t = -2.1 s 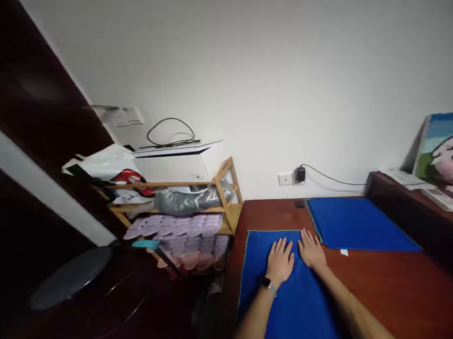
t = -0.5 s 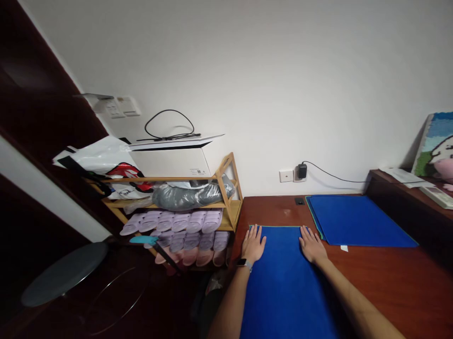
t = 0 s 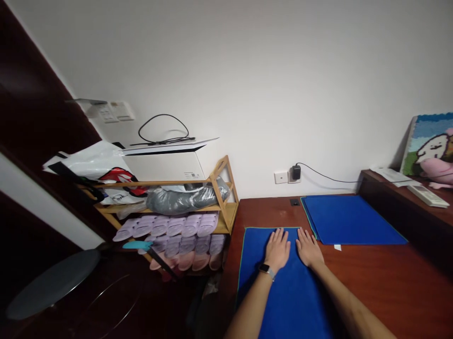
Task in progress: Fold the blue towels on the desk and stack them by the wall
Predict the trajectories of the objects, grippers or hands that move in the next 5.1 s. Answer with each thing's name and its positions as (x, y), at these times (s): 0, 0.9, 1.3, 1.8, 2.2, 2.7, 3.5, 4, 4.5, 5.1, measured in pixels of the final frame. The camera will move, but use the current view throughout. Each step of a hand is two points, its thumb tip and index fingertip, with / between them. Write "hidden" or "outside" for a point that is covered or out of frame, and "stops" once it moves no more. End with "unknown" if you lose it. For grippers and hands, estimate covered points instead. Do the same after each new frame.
left hand: (289, 242)/(287, 231) (262, 240)/(259, 229) (292, 240)/(291, 231) (264, 237)/(260, 227) (291, 254)/(289, 241) (265, 256)/(263, 242) (252, 287)/(249, 267) (291, 296)/(289, 272) (260, 313)/(259, 287) (258, 305)/(255, 280)
right hand: (297, 241)/(299, 230) (297, 240)/(300, 228) (298, 240)/(298, 229) (298, 239)/(299, 228) (298, 251)/(299, 238) (299, 256)/(299, 241) (305, 268)/(306, 252) (305, 282)/(306, 263) (310, 297)/(311, 275) (310, 302)/(311, 279)

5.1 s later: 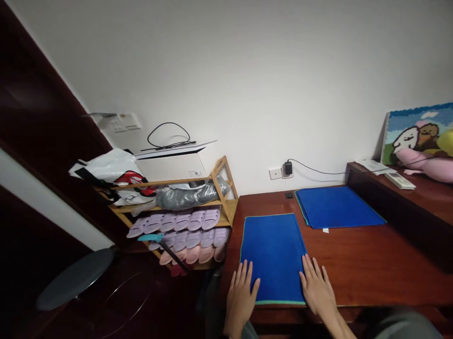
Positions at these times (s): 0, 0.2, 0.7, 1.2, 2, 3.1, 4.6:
left hand: (257, 279)/(253, 260) (248, 284)/(245, 264) (290, 263)/(287, 248) (256, 268)/(249, 254) (272, 244)/(269, 234) (287, 238)/(284, 228) (256, 228)/(253, 220)
right hand: (300, 274)/(301, 257) (301, 272)/(302, 255) (297, 260)/(298, 246) (296, 254)/(298, 241) (294, 247)/(297, 235) (292, 236)/(293, 226) (289, 229)/(291, 220)

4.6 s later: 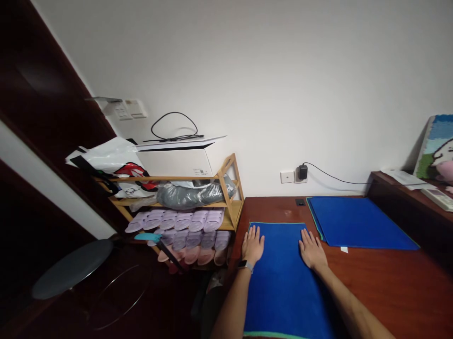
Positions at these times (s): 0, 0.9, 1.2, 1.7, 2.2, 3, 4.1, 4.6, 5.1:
left hand: (264, 237)/(260, 227) (297, 230)/(293, 222) (267, 231)/(265, 222) (273, 233)/(271, 221) (270, 234)/(266, 224) (305, 269)/(301, 253) (265, 296)/(260, 273) (258, 298)/(257, 275) (306, 243)/(300, 231)
right hand: (301, 242)/(303, 231) (298, 233)/(300, 223) (298, 232)/(300, 223) (298, 234)/(301, 224) (299, 234)/(301, 224) (305, 264)/(305, 248) (312, 299)/(314, 276) (311, 267)/(310, 252) (301, 237)/(299, 226)

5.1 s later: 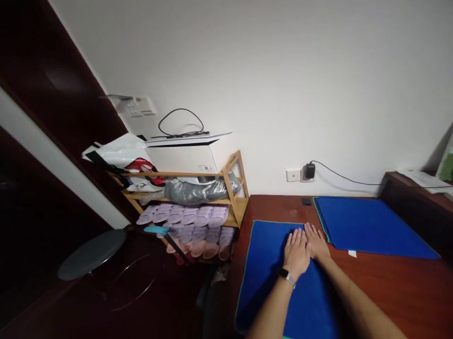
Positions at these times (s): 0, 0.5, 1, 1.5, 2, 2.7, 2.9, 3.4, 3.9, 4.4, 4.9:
blue towel with green trim: (278, 269) (278, 269) (283, 278) (293, 294) (312, 317) outside (437, 273) (383, 171) (368, 217) (369, 219) (375, 241)
stack of flat blue towels: (368, 227) (368, 227) (368, 227) (368, 227) (368, 227) (368, 227) (368, 227) (368, 227) (368, 227) (368, 227) (373, 244)
left hand: (311, 245)/(306, 232) (256, 234)/(255, 224) outside/(346, 325) outside outside (301, 239)/(294, 235) (315, 201)/(311, 201) (326, 176)/(323, 176) (327, 238)/(334, 237) (349, 242)/(350, 227) (340, 264)/(349, 257)
right hand: (306, 239)/(304, 227) (304, 235)/(306, 225) (311, 242)/(309, 233) (361, 284)/(345, 268) outside outside outside (438, 166)/(431, 166) (426, 245)/(418, 243) (425, 255)/(414, 240) outside/(431, 283)

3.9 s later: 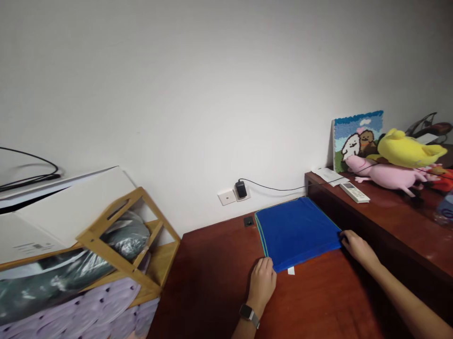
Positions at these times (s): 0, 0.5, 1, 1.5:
blue towel with green trim: (299, 231) (301, 233) (309, 266) outside
stack of flat blue towels: (297, 235) (297, 235) (315, 287) hidden
left hand: (268, 270)/(275, 266) (288, 267)/(287, 247) (283, 302)/(290, 286) outside
right hand: (344, 238)/(339, 237) (345, 248)/(336, 236) (370, 291)/(354, 278) outside

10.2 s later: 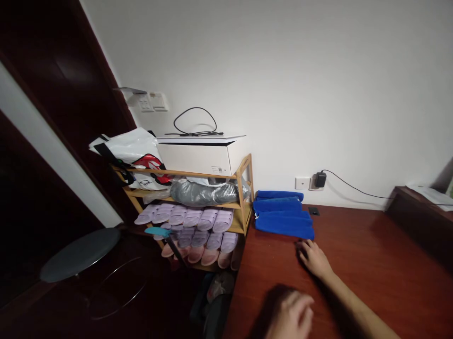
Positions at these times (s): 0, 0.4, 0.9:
loosely folded blue towel: (285, 225) (284, 228) (299, 297)
left hand: (292, 294)/(297, 287) (273, 268)/(279, 260) (271, 269)/(269, 257)
right hand: (301, 250)/(297, 244) (292, 245)/(287, 237) (329, 290)/(324, 280)

